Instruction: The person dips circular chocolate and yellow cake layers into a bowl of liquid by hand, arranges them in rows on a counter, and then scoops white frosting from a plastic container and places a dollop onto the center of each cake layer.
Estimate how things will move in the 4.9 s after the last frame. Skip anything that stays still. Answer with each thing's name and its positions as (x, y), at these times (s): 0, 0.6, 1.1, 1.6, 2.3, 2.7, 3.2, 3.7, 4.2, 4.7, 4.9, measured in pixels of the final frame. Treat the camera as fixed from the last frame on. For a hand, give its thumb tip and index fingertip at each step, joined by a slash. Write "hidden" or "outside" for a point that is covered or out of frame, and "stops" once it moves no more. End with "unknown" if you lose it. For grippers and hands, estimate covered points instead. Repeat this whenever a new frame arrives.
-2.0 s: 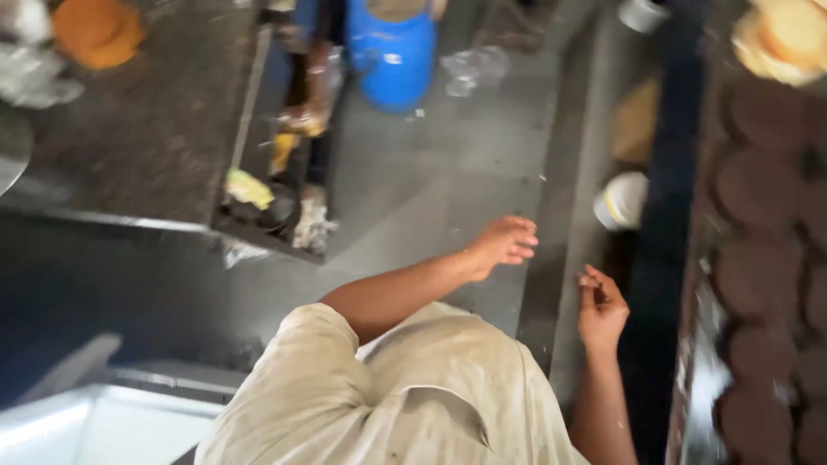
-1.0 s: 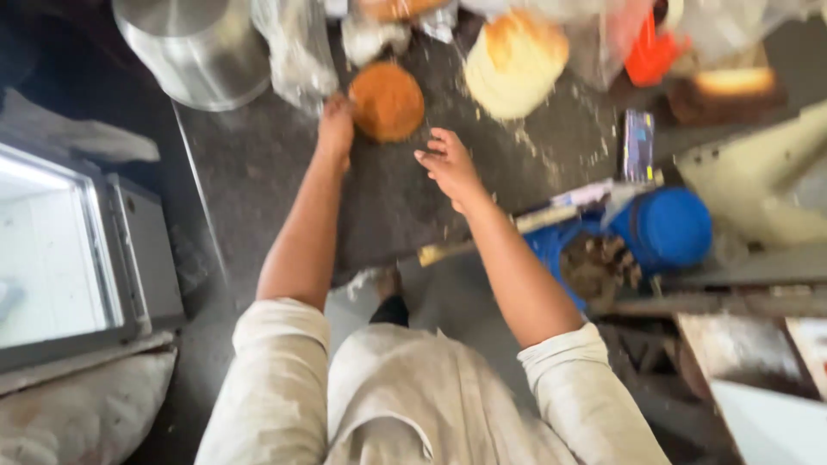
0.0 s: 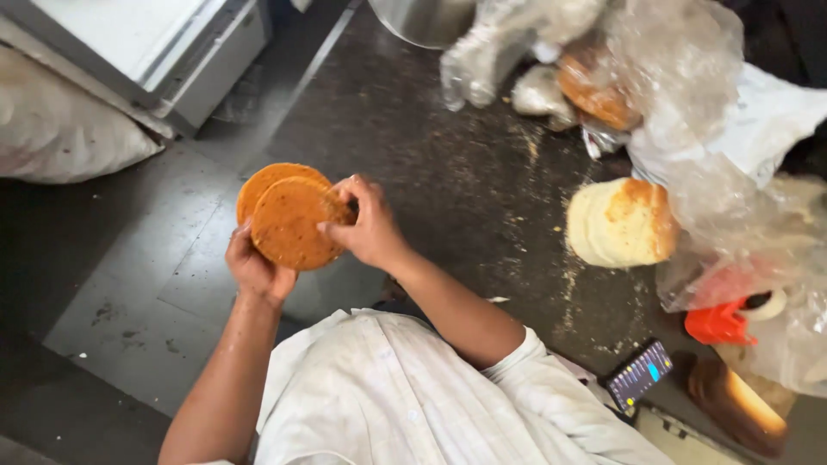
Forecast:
orange-brown round cake layer: (297, 223) outside outside outside outside outside outside outside outside stops
orange round cake layer: (265, 185) outside outside outside outside stops
left hand: (252, 220)/(271, 195) outside outside outside outside outside outside outside outside outside outside
right hand: (325, 226)/(343, 199) outside outside outside outside outside outside outside outside outside outside

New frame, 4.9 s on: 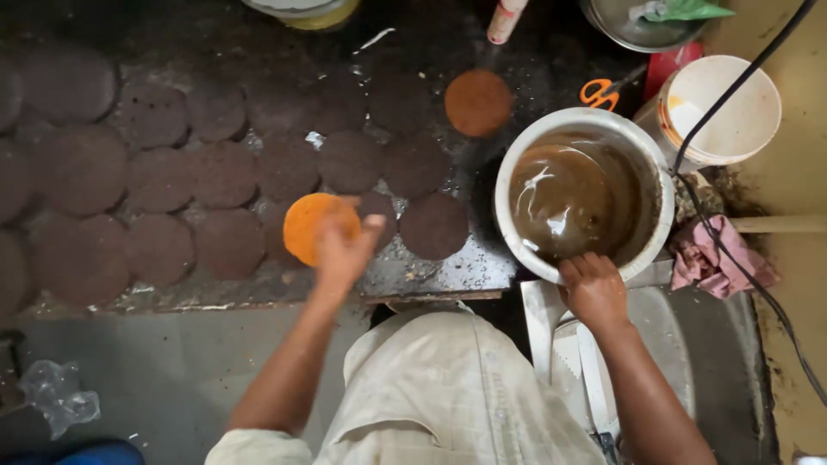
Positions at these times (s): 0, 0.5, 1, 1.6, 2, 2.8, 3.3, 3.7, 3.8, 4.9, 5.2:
orange round cake layer: (318, 227) (318, 227) (318, 227) (318, 227) (318, 227) (318, 227) (333, 220) (407, 275) (451, 337) (573, 344) (589, 369)
round metal syrup pot: (584, 196) (558, 211) (573, 320) (599, 419) (598, 410) (587, 345) (580, 349) (579, 357) stops
left hand: (379, 222)/(356, 202) (492, 232)/(494, 228) (495, 312)/(500, 308) (534, 380)/(531, 378) (542, 370)/(543, 358) (526, 327)/(509, 306) (336, 224)/(311, 174) (378, 300)/(384, 289) (418, 353)/(428, 354) (528, 351)/(539, 323) (574, 309)/(620, 323)
right hand: (564, 283)/(565, 276) (533, 295)/(538, 288) (513, 392)/(516, 383) outside outside (515, 413)/(524, 400) (489, 384)/(545, 381) (519, 425)/(527, 369) (535, 431)/(519, 353) (581, 376)/(593, 357) (567, 403)/(622, 381)

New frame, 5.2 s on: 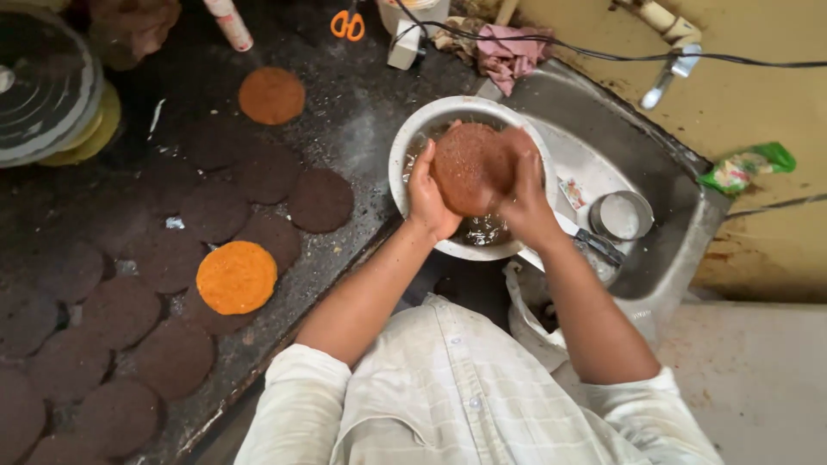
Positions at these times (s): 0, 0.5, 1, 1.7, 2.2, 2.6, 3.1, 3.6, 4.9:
orange round cake layer: (472, 168) (526, 120) (472, 173) (314, 127) stops
orange round cake layer: (236, 278) (236, 278) (236, 278) (236, 278) (244, 274) (276, 213) (457, 186) (447, 206) (511, 127)
left hand: (423, 140)/(463, 124) (521, 96)/(488, 62) (461, 125)/(461, 127) (299, 156)/(300, 152) (247, 287)/(190, 266) (280, 234)/(262, 224) (413, 195)/(371, 150) (414, 210)/(380, 173) (498, 110)/(490, 79)
right hand: (478, 199)/(488, 149) (541, 98)/(509, 79) (477, 124)/(455, 129) (488, 137)/(505, 107) (458, 161)/(462, 141) (474, 138)/(445, 135) (472, 164)/(471, 147) (452, 204)/(455, 175) (517, 99)/(490, 88)

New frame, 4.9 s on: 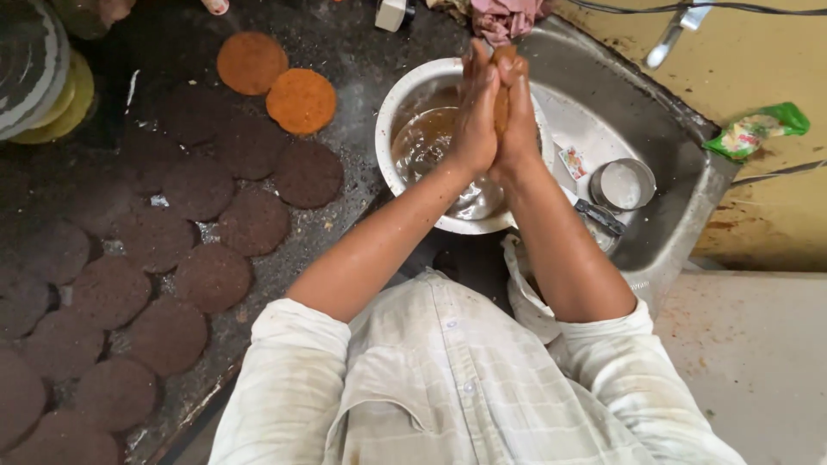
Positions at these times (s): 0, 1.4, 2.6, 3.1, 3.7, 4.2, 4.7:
orange round cake layer: (503, 97) (449, 139) (417, 129) (345, 105) (367, 144) (364, 128) (354, 137)
round metal syrup pot: (464, 146) (464, 146) (464, 146) (470, 149) (604, 167) (579, 154) (548, 157)
left hand: (489, 78)/(480, 43) (433, 134)/(437, 113) (378, 111)/(403, 98) (315, 104)/(328, 84) (352, 137)/(353, 131) (362, 130)/(345, 111) (369, 195)/(346, 170)
right hand: (508, 65)/(479, 53) (477, 143)/(474, 105) (439, 81)/(418, 88) (521, 155)/(542, 132) (672, 190)/(672, 185) (629, 172)/(633, 170) (608, 142)/(612, 141)

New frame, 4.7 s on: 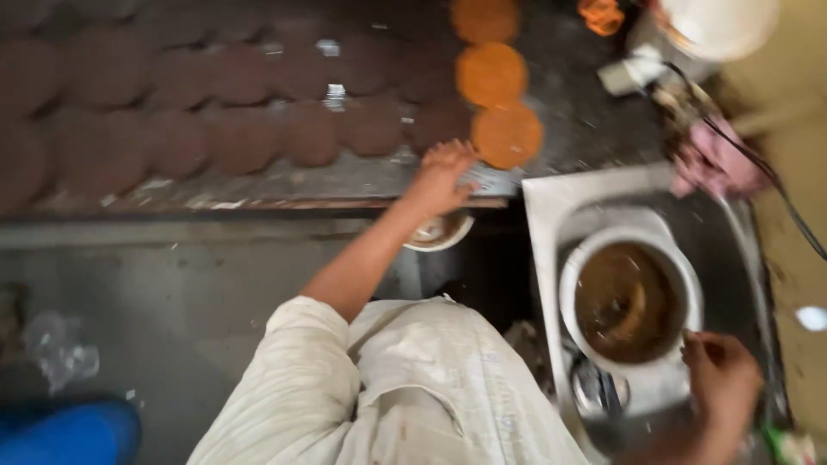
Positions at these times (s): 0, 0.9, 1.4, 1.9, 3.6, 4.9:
left hand: (474, 187)/(477, 154) outside outside outside outside unknown
right hand: (691, 338)/(695, 341) (110, 177)/(95, 167) outside outside outside outside

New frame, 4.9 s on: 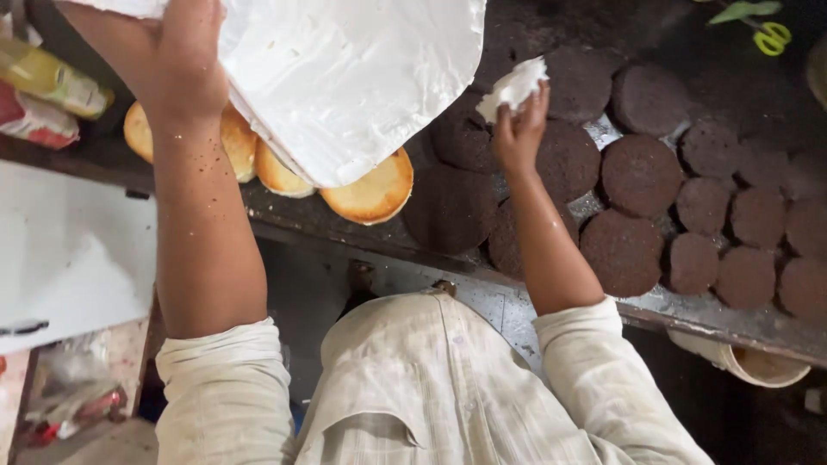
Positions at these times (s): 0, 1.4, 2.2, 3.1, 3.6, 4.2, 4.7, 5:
white and green plastic frosting tub: hidden (318, 67) (340, 128) (321, 134) (361, 206) (361, 352) outside outside
white frosting dollop: (514, 88) (473, 136) stops
white frosting dollop: hidden hidden hidden hidden (585, 131) (547, 151) stops
right hand: (505, 101)/(535, 75) (296, 123)/(313, 119) (470, 183)/(467, 158) (330, 203)/(328, 158) (589, 154)/(594, 155) (516, 239)/(505, 219) (334, 359)/(321, 348) (345, 462)/(335, 451)

